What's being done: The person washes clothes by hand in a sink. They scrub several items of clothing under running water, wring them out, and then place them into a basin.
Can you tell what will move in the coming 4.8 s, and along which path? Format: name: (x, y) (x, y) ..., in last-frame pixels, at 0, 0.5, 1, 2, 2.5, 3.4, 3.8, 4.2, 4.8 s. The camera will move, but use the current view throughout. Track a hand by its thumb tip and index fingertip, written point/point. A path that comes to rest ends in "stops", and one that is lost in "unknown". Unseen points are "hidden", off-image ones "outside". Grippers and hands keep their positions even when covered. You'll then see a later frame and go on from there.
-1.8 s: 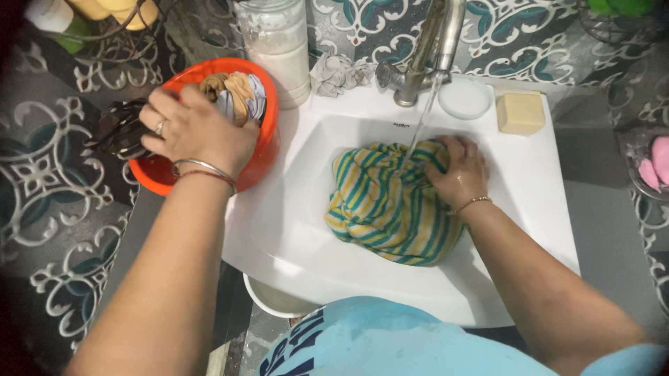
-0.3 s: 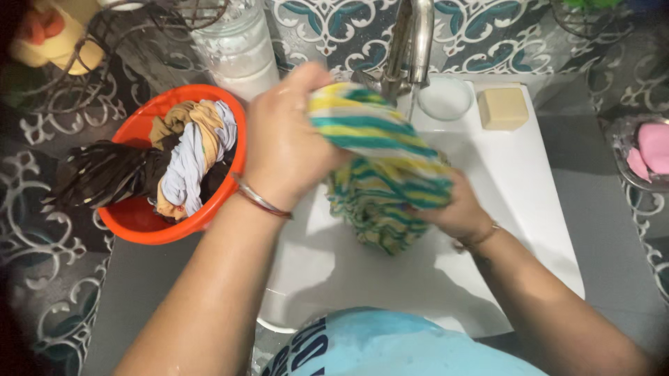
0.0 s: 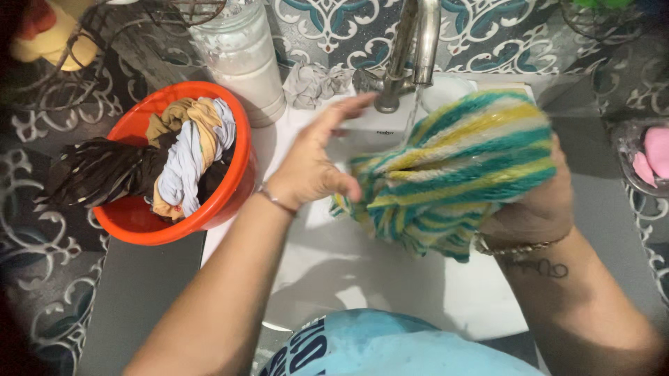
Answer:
green and yellow striped towel: (450, 172) (397, 213) (407, 198) (405, 182) (414, 194) (376, 201) (364, 196) (373, 194) (386, 189)
left hand: (368, 199)/(367, 103) (381, 215)/(423, 209) (364, 174)/(435, 168) (404, 190)/(427, 169) (412, 186)/(428, 191) (385, 195)/(371, 178) (366, 208)/(364, 188) (349, 185)/(391, 188) (378, 166)/(408, 172)
right hand: (499, 175)/(474, 131) (419, 114)/(412, 117) (417, 132)/(399, 134) (434, 104)/(421, 98) (443, 113)/(436, 98) (342, 112)/(364, 117) (367, 67)/(372, 81) (383, 99)/(358, 100) (386, 102)/(381, 74)

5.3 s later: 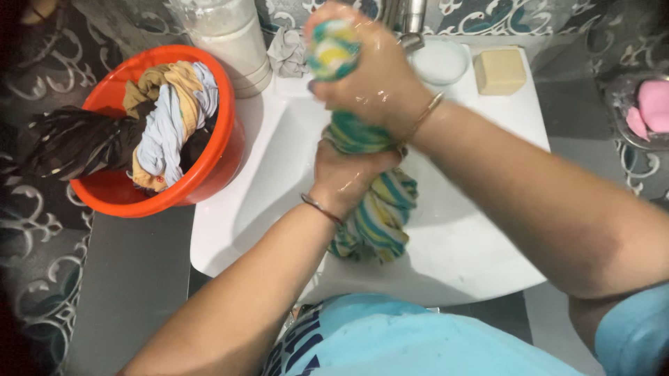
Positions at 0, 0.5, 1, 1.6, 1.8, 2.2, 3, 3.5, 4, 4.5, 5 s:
green and yellow striped towel: (364, 146) (346, 83) (379, 73) (380, 109) (363, 95) (285, 135) (272, 113) (338, 160) (303, 128) (332, 172) (326, 232)
left hand: (397, 150)/(387, 128) (406, 92)/(371, 64) (436, 134)/(431, 49) (368, 163)/(420, 69) (367, 174)/(406, 59) (430, 196)/(384, 57) (412, 221)/(423, 109) (456, 181)/outside (452, 112)/(435, 47) (462, 130)/(445, 78) (462, 130)/(455, 79)
right hand: (310, 86)/(310, 28) (336, 189)/(443, 124) (358, 163)/(401, 101) (375, 223)/(353, 191) (386, 227)/(355, 173) (470, 104)/(423, 61) (417, 129)/(382, 107) (547, 69)/(461, 95) (563, 69)/(455, 11) (459, 89)/(344, 83) (426, 92)/(341, 110)

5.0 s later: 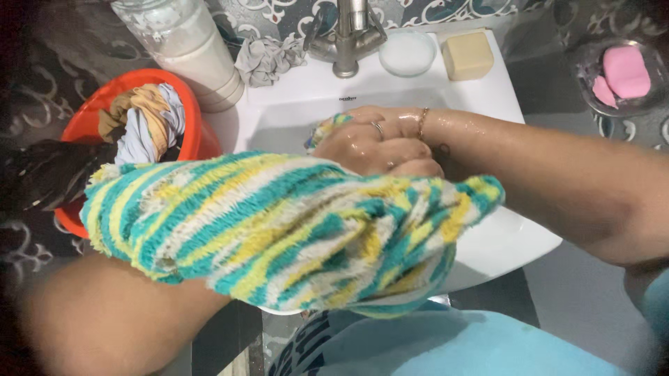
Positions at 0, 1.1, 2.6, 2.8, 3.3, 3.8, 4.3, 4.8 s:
green and yellow striped towel: (298, 230) (282, 143) (466, 125) (502, 187) (418, 149) (223, 136) (266, 93) (216, 122)
left hand: (409, 112)/(391, 62) (390, 101)/(382, 64) (480, 161)/(505, 125) (448, 130)/(482, 110) (436, 154)/(445, 144) (383, 109)/(377, 68) (333, 57)/(307, 28) (355, 83)/(312, 56)
right hand: (384, 80)/(310, 108) (435, 64)/(370, 55) (378, 187)/(359, 189) (406, 137)/(380, 137) (399, 44)/(395, 26) (295, 158)/(290, 38) (517, 111)/(415, 53) (469, 110)/(404, 58)

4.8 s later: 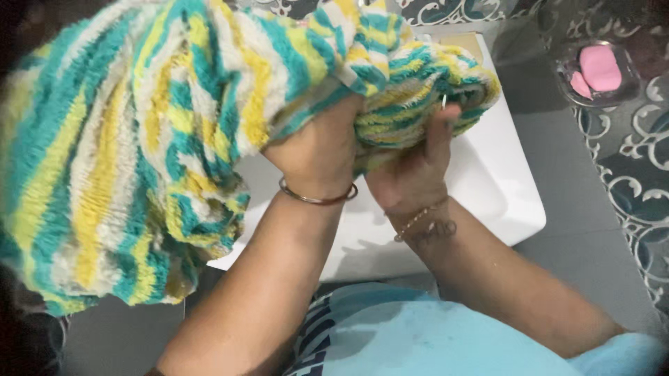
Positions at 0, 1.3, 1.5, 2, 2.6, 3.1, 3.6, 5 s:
green and yellow striped towel: (219, 115) (267, 285) (274, 291) (247, 191) (235, 125) (139, 88) (129, 108) (352, 165)
orange basin of wrung clothes: (134, 140) (134, 140) (134, 140) (134, 140) (134, 140) (193, 164) (182, 178) (357, 214)
left hand: (355, 82)/(315, 54) (462, 284)/(481, 256) (458, 272)/(481, 231) (396, 184)/(365, 114) (146, 252)/outside (111, 100)/(80, 87) (96, 133)/(113, 122) (372, 203)/(327, 93)
right hand: (462, 109)/(401, 60) (318, 196)/(341, 193) (321, 181)/(340, 190) (371, 253)/(334, 199) (315, 157)/(252, 64) (136, 29)/(174, 26) (153, 60)/(158, 70) (371, 209)/(367, 118)

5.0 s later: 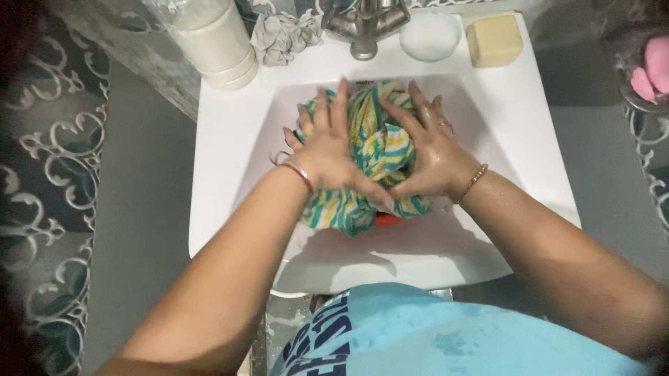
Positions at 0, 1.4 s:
left hand: (388, 200)/(340, 76) (345, 208)/(344, 163)
right hand: (385, 204)/(384, 104) (384, 204)/(399, 125)

